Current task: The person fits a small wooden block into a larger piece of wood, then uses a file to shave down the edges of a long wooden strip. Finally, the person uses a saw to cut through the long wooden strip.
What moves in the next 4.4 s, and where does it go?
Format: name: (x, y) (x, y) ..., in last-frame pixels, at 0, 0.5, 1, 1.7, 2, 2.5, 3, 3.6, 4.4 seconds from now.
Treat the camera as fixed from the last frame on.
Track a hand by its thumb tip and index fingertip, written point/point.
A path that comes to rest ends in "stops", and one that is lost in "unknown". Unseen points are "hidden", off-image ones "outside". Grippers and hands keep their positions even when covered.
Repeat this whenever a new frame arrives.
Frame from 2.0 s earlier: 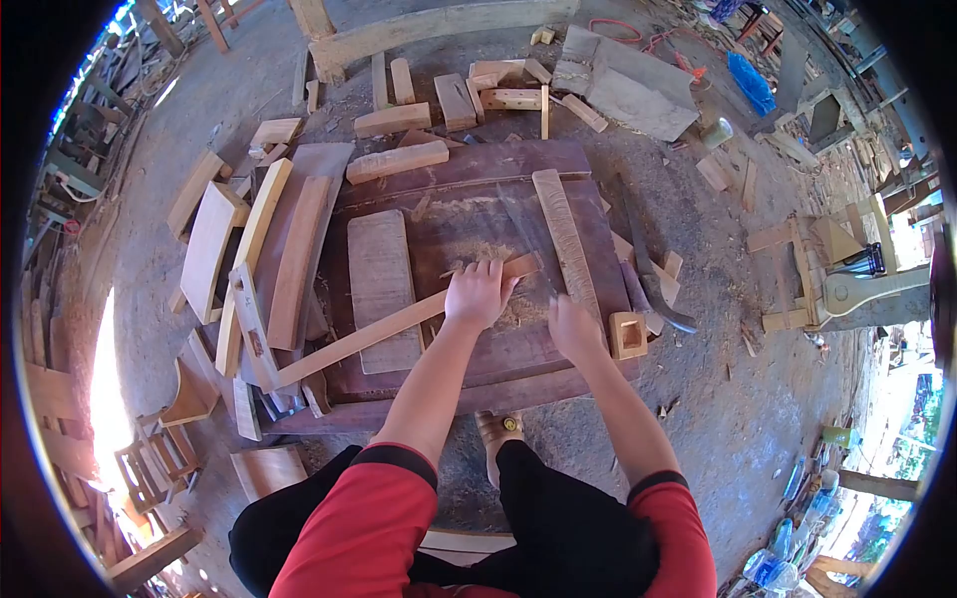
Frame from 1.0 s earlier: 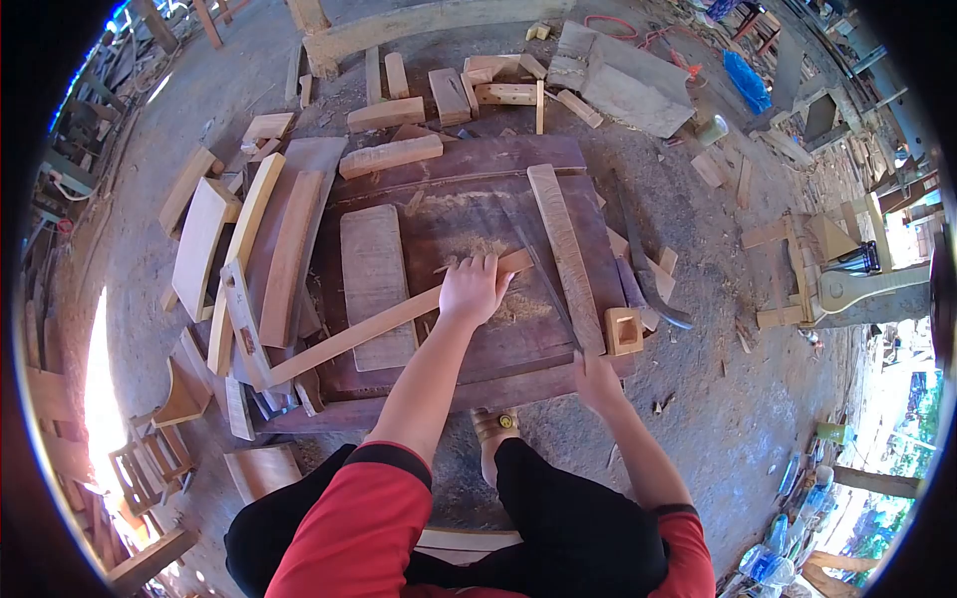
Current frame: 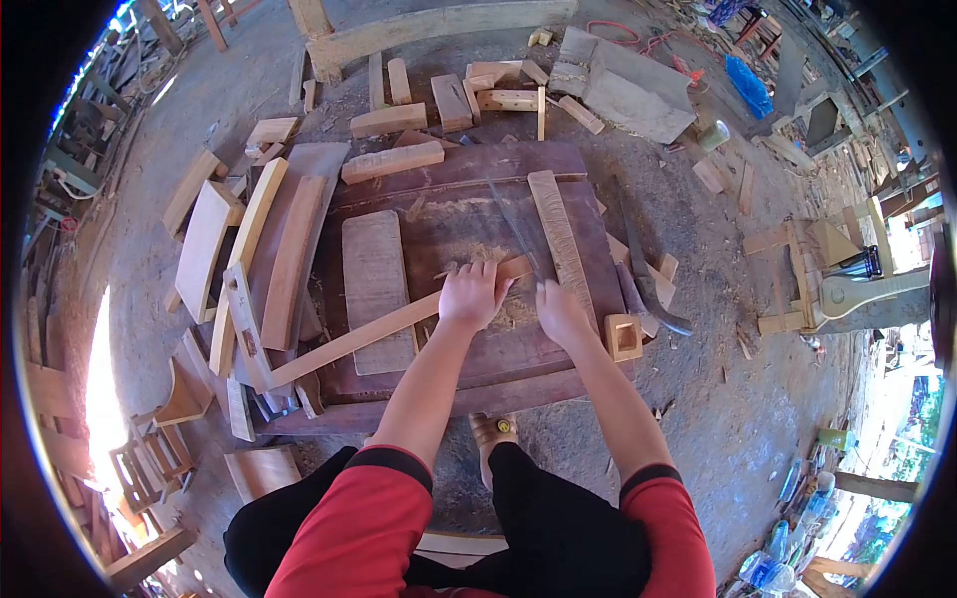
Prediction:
hand saw: (520, 235) (525, 245) (550, 300) (553, 303) (518, 232) (537, 265) (554, 305) stops
right hand: (543, 290)/(547, 299) (550, 302)/(554, 312) (573, 371)/(579, 377) (578, 377)/(583, 382) (541, 287)/(546, 298) (561, 328)/(566, 337) (577, 377)/(583, 383) stops

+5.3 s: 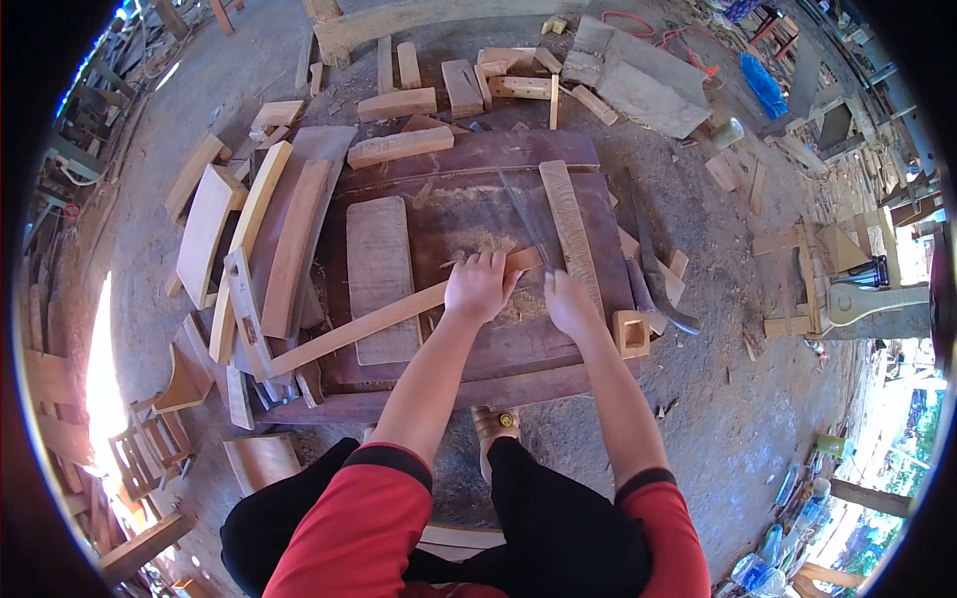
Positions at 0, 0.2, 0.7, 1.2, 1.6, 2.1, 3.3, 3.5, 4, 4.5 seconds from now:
hand saw: (528, 224) (540, 251) (537, 241) (560, 300) (532, 232) (561, 296) (545, 263) (562, 300) (542, 257) (531, 232)
right hand: (550, 283)/(555, 291) (562, 313)/(567, 320) (560, 297)/(566, 307) (581, 372)/(586, 379) (556, 288)/(562, 301) (584, 367)/(588, 376) (570, 332)/(573, 339) (582, 369)/(586, 378) (564, 325)/(569, 333) (553, 289)/(557, 300)

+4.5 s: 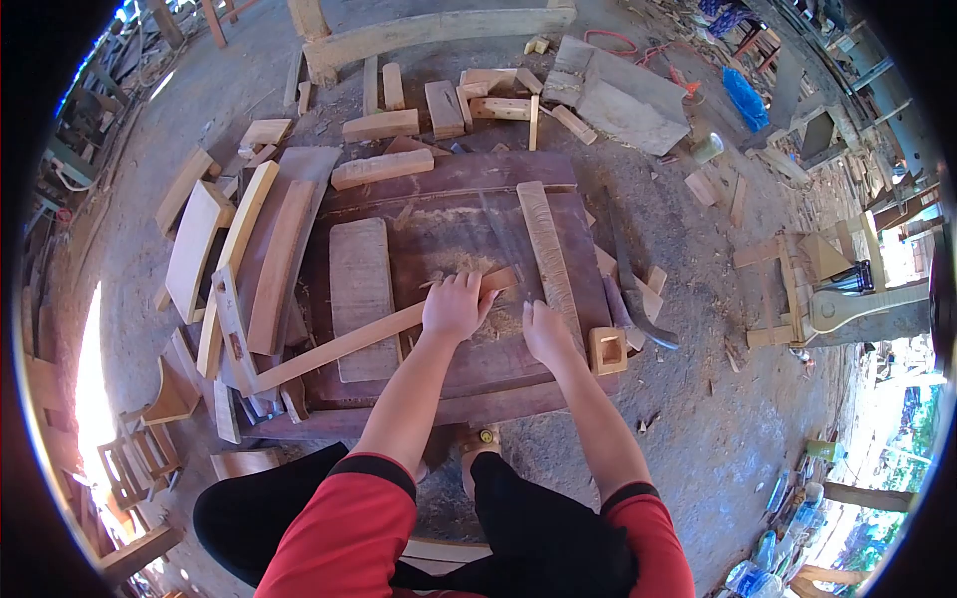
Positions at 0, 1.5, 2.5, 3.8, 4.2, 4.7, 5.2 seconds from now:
hand saw: (507, 253) (501, 251) (515, 278) (502, 244) (537, 313) (527, 291) (503, 250)
right hand: (528, 309)/(533, 319) (526, 301)/(530, 310) (542, 341)/(546, 351) (530, 296)/(533, 310) (561, 379)/(564, 389) (549, 350)/(553, 361) (528, 300)/(531, 314)

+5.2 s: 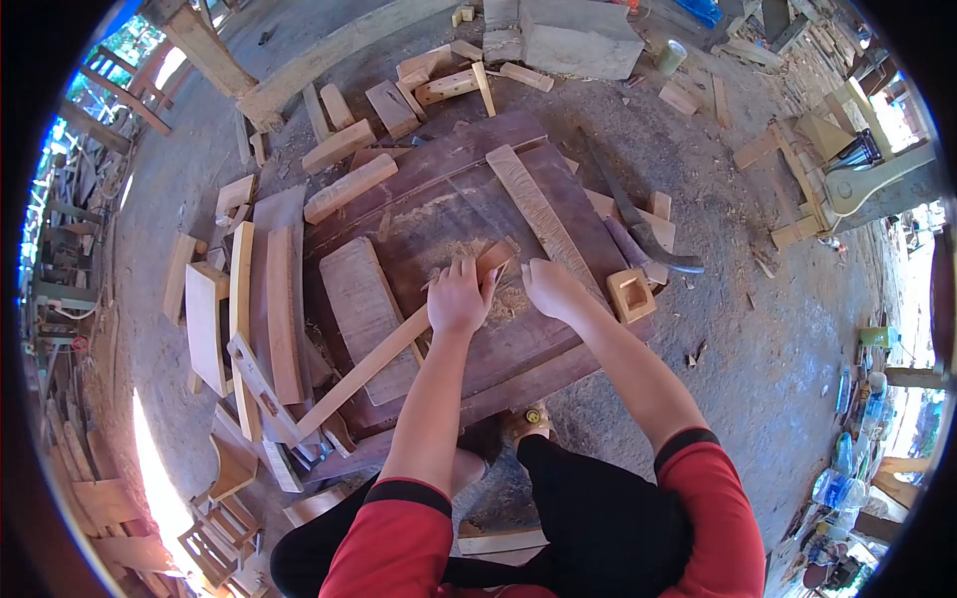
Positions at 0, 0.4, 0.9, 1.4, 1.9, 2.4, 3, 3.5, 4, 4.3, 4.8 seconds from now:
hand saw: (487, 227) (546, 286) (511, 253) (492, 226) (539, 269) (533, 266) (521, 256) (472, 209) (532, 268) (473, 210) (529, 257)
left hand: (490, 271)/(471, 266) (490, 271)/(470, 269) (490, 272)/(471, 269) (490, 272)/(470, 268) (481, 263)/(461, 261) (485, 258)/(455, 252) stops
right hand: (529, 270)/(537, 282) (587, 343)/(595, 350) (556, 304)/(564, 314) (535, 276)/(545, 285) (594, 331)/(604, 338) (579, 324)/(590, 334) (568, 312)/(580, 321) (515, 250)/(523, 262) (583, 324)/(594, 334) (520, 252)/(531, 263) (578, 313)/(589, 322)

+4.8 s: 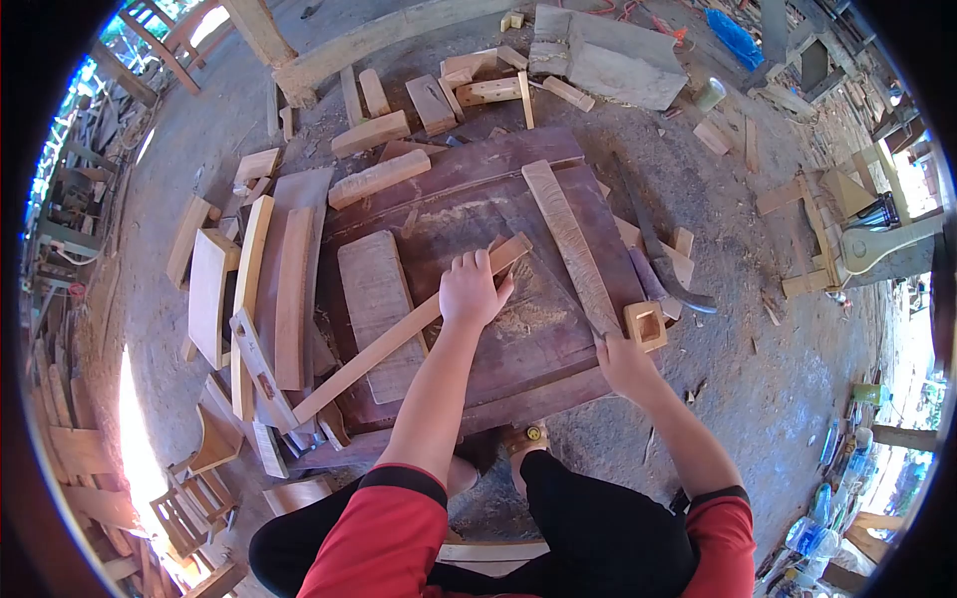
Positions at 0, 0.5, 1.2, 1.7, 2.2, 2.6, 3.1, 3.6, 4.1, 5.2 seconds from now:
hand saw: (555, 277) (530, 250) (538, 263) (503, 221) (550, 276) (534, 256) (499, 217) (534, 256) (552, 280) (513, 229)
right hand: (596, 339)/(604, 349) (568, 306)/(577, 319) (576, 312)/(582, 323) (542, 270)/(550, 282) (584, 330)/(592, 342) (572, 315)/(579, 325) (534, 261)/(543, 273) (571, 307)/(579, 317) (595, 346)/(604, 357) (548, 275)/(557, 287)

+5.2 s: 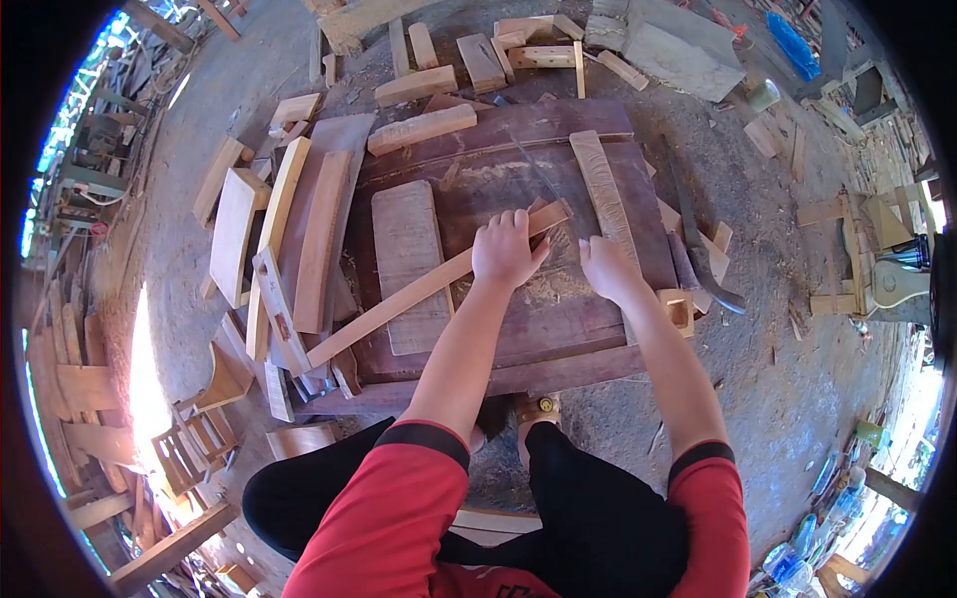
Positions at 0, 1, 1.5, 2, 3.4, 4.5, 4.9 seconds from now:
hand saw: (556, 194) (596, 259) (577, 226) (555, 197) (549, 187) (602, 264) (563, 205)
right hand: (586, 246)/(593, 259) (624, 326)/(630, 338) (602, 282)/(609, 296) (589, 253)/(596, 268) (585, 245)/(592, 263) (632, 333)/(636, 345) (598, 265)/(602, 282)

